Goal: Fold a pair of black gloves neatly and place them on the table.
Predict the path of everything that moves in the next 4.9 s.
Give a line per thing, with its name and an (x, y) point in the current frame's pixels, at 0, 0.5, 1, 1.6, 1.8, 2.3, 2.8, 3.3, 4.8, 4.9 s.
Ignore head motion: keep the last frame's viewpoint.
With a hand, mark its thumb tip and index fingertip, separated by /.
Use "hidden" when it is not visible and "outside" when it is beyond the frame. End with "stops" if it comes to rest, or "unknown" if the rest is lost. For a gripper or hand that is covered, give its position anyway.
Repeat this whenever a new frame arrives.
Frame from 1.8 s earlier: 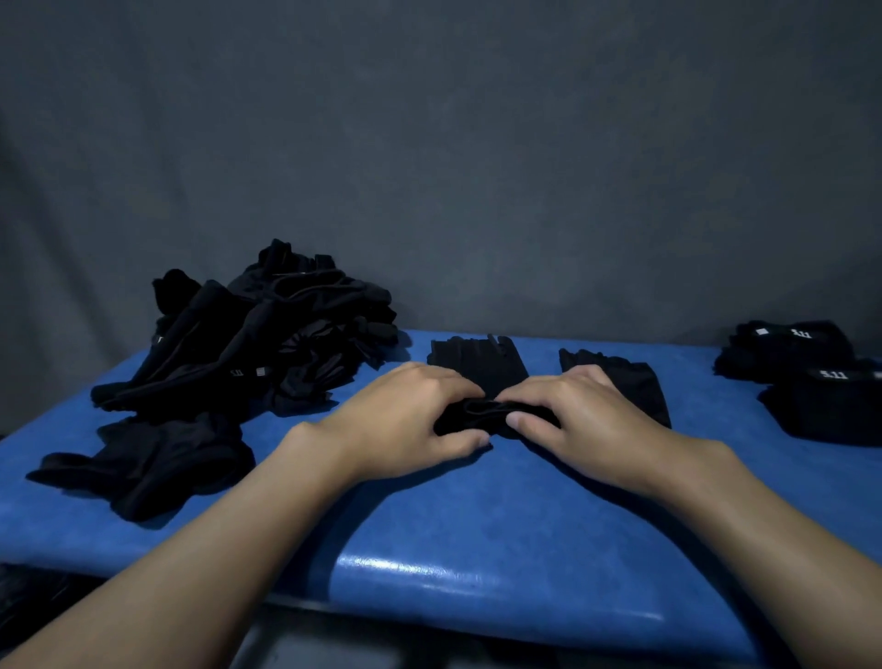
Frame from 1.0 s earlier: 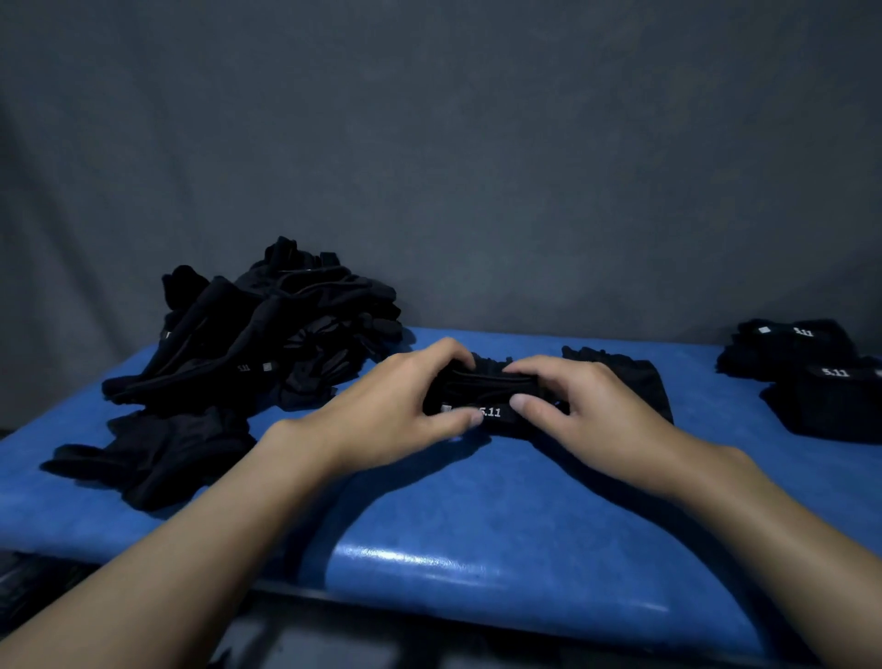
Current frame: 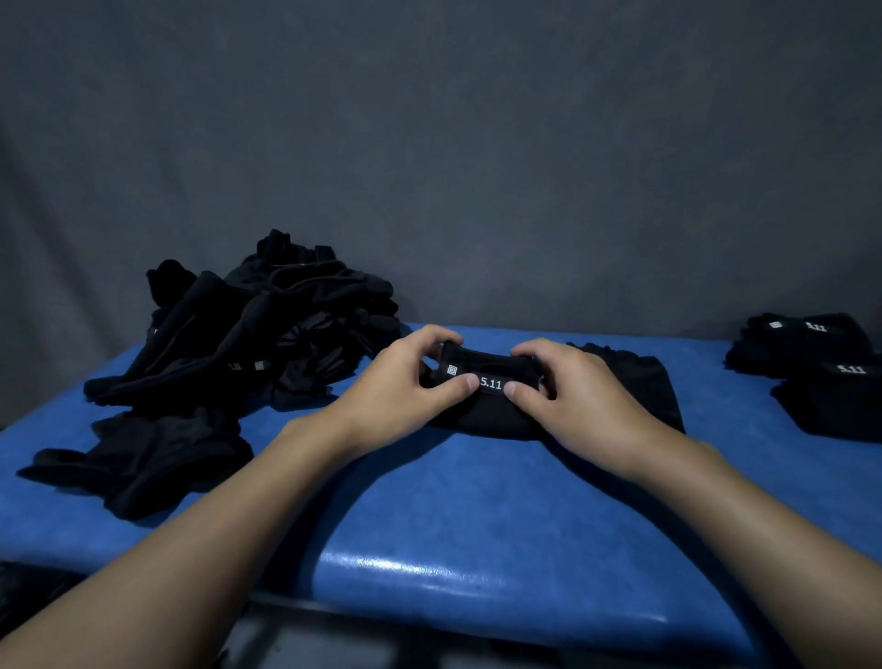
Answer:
pair of black gloves: (489, 393) (487, 396) (483, 408) (713, 411) outside outside outside outside outside outside
left hand: (474, 376)/(465, 340) (473, 375)/(464, 364) (474, 388)/(453, 371) (649, 386)/(627, 360) (827, 423)/(793, 391) outside outside outside outside outside
right hand: (506, 376)/(507, 349) (497, 383)/(502, 358) (491, 396)/(505, 379) (694, 390)/(702, 349) (856, 439)/(874, 394) outside outside outside outside outside

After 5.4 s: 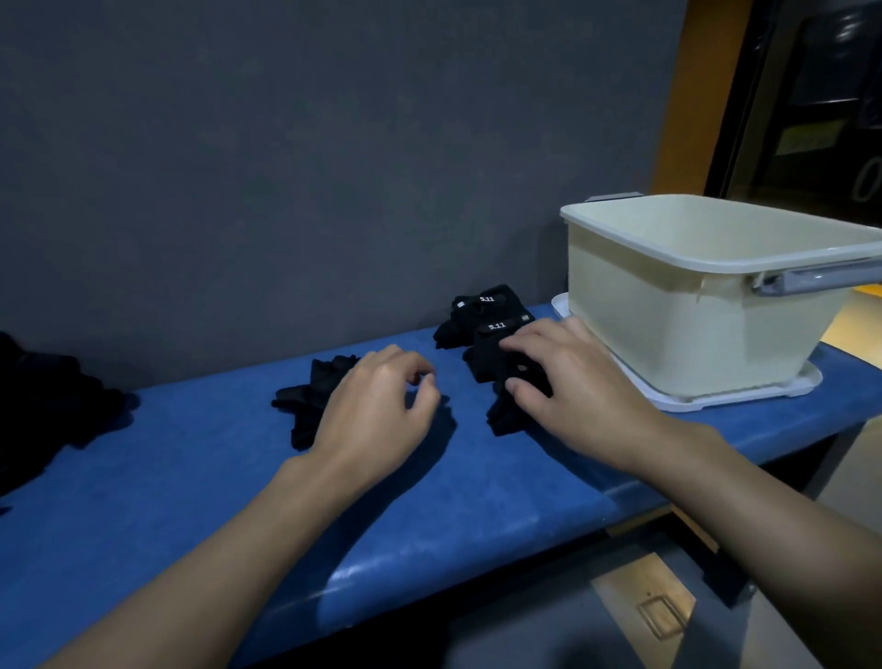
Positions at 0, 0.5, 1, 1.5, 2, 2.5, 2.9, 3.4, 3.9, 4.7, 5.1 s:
black fingerless glove with logo: hidden hidden hidden hidden hidden outside outside outside outside (144, 369) (164, 413)
left hand: (429, 374)/(434, 380) (298, 440)/(314, 405) (202, 464)/(220, 428) outside outside outside outside outside outside (120, 383)/(142, 384) (106, 395)/(128, 364)
right hand: (505, 373)/(495, 335) (331, 442)/(326, 411) (253, 470)/(244, 436) (67, 459)/(76, 427) outside outside (37, 390)/outside (37, 397)/outside (39, 323)/(17, 290) (211, 356)/(169, 322) (216, 411)/(213, 374)

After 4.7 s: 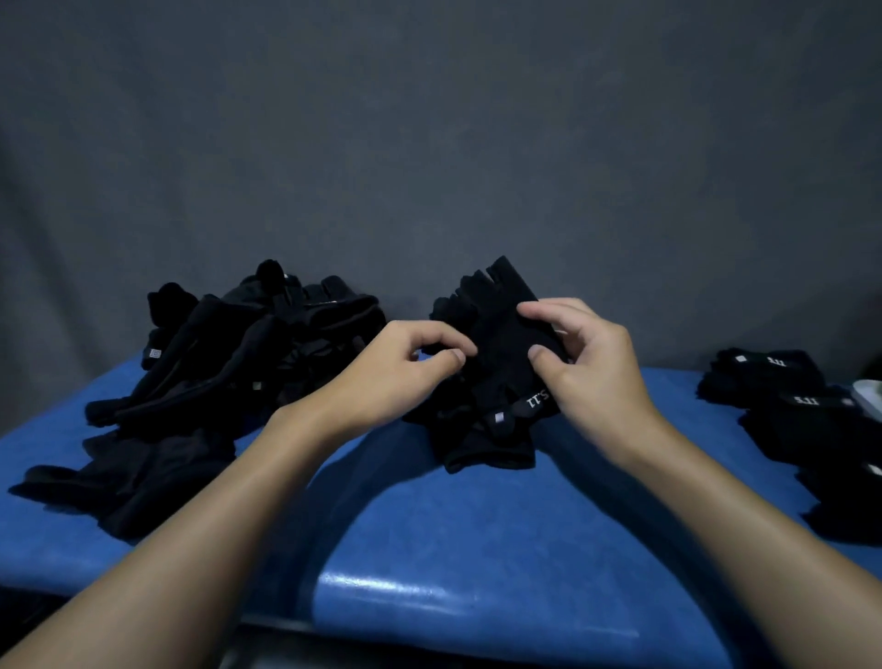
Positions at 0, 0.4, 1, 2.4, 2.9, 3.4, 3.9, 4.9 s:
black fingerless glove with logo: (496, 345) (486, 387) (484, 387) (519, 433) (517, 432) (507, 436) (497, 426) (515, 440)
left hand: (460, 349)/(478, 356) (436, 353)/(463, 333) (434, 384)/(456, 368) (476, 397)/(492, 389) (481, 409)/(485, 383) (433, 414)/(442, 402) (437, 413)/(445, 417) (489, 452)/(483, 410)
right hand: (532, 347)/(513, 307) (510, 397)/(508, 360) (499, 406)/(507, 353) (555, 425)/(540, 408) (540, 432)/(540, 409) (506, 502)/(501, 458) (507, 468)/(509, 462) (543, 430)/(542, 424)

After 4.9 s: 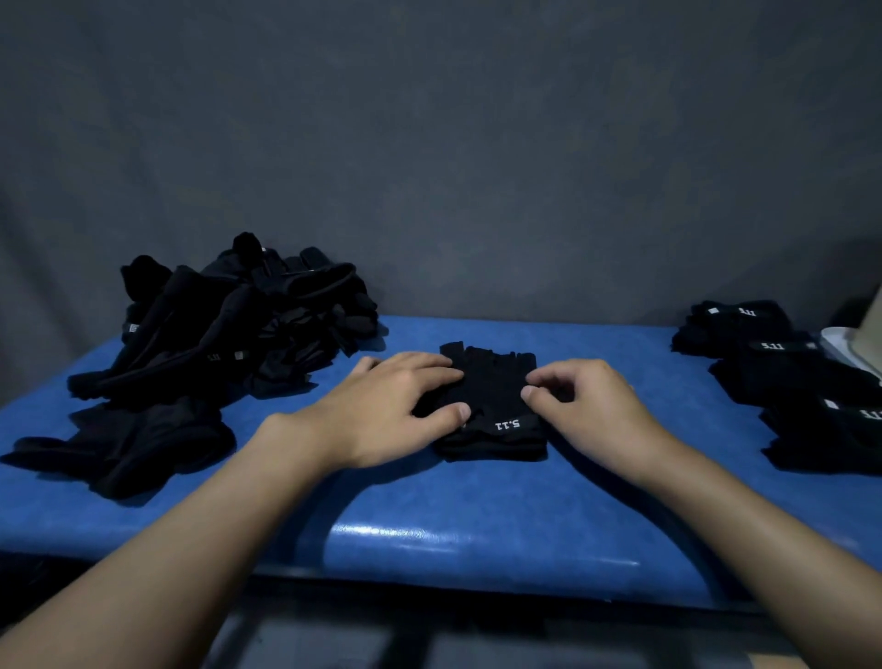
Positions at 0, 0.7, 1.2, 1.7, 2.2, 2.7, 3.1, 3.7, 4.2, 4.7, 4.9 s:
black fingerless glove: (491, 447) (491, 447) (491, 447) (491, 447) (491, 447) (491, 447) (498, 440) (503, 422) (505, 411) (502, 407) (498, 404)
left hand: (465, 404)/(462, 369) (464, 407)/(458, 367) (466, 417)/(459, 368) (478, 415)/(470, 366) (476, 422)/(467, 368) (477, 415)/(471, 373) (463, 451)/(485, 395) (472, 413)/(479, 379) (468, 406)/(479, 351) (467, 386)/(467, 344) (466, 379)/(466, 344)
right hand: (520, 384)/(520, 379) (529, 374)/(530, 368) (495, 417)/(488, 379) (496, 419)/(489, 382) (500, 417)/(494, 379) (517, 459)/(490, 423) (521, 449)/(492, 420) (529, 418)/(504, 395) (531, 383)/(511, 373) (516, 392)/(512, 356) (516, 385)/(510, 355)

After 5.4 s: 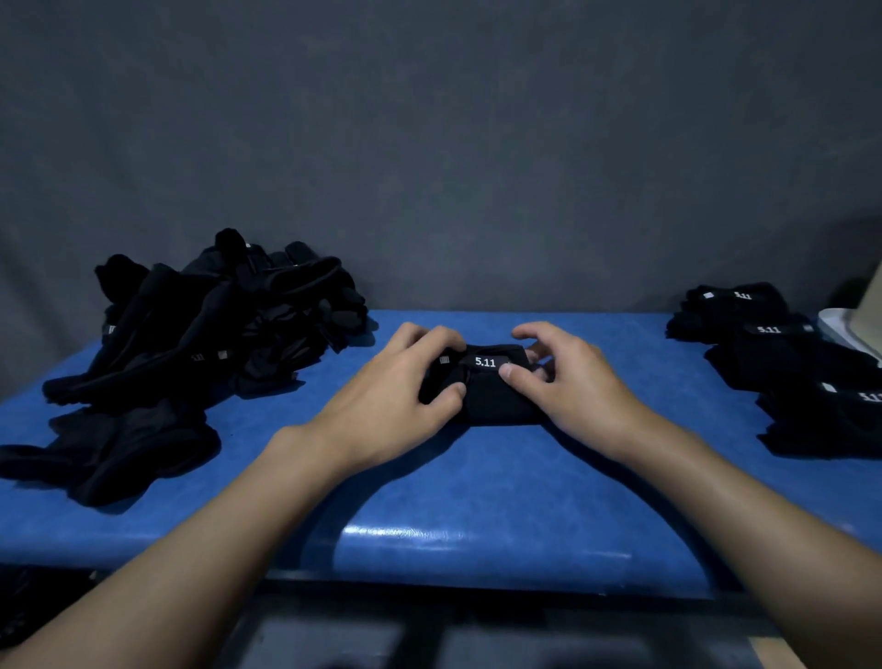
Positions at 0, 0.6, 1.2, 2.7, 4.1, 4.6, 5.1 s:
black fingerless glove: (489, 389) (488, 398) (674, 498) outside outside outside outside
black fingerless glove with logo: (489, 378) (488, 388) (668, 483) outside outside outside outside
left hand: (463, 385)/(468, 349) (471, 403)/(457, 379) (649, 517)/(635, 455) outside outside outside outside
right hand: (501, 362)/(507, 330) (499, 411)/(497, 373) (722, 539)/(692, 464) outside outside outside outside

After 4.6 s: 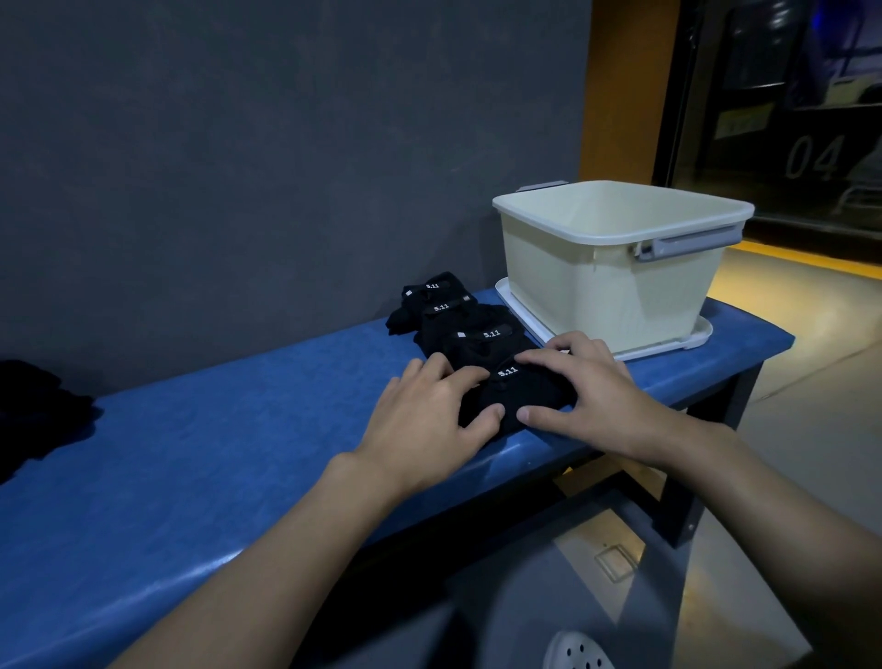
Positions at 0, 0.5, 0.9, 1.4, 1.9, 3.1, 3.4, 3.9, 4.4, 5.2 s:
black fingerless glove: (513, 396) (507, 392) (478, 410) (478, 410) (478, 410) (478, 410) (478, 410) (478, 410) (478, 410) hidden
black fingerless glove with logo: (511, 389) (506, 383) (477, 406) (477, 406) (477, 406) (477, 406) (477, 406) (477, 406) (477, 406) hidden
black glove with logo: hidden hidden hidden outside outside (120, 409) (122, 403) (143, 412) (145, 393) (95, 448)
left hand: (500, 401)/(486, 365) (490, 386)/(476, 339) (334, 387)/(325, 366) outside outside (151, 438)/(178, 404) (164, 432)/(192, 409) (178, 397)/(188, 341) (176, 361)/(154, 352) (118, 447)/(134, 428)
right hand: (514, 406)/(509, 349) (501, 396)/(500, 327) (355, 384)/(353, 320) (89, 481)/(84, 450) outside (217, 419)/(213, 399) (189, 406)/(201, 387) (199, 409)/(192, 405) (217, 405)/(188, 375) (161, 440)/(151, 418)

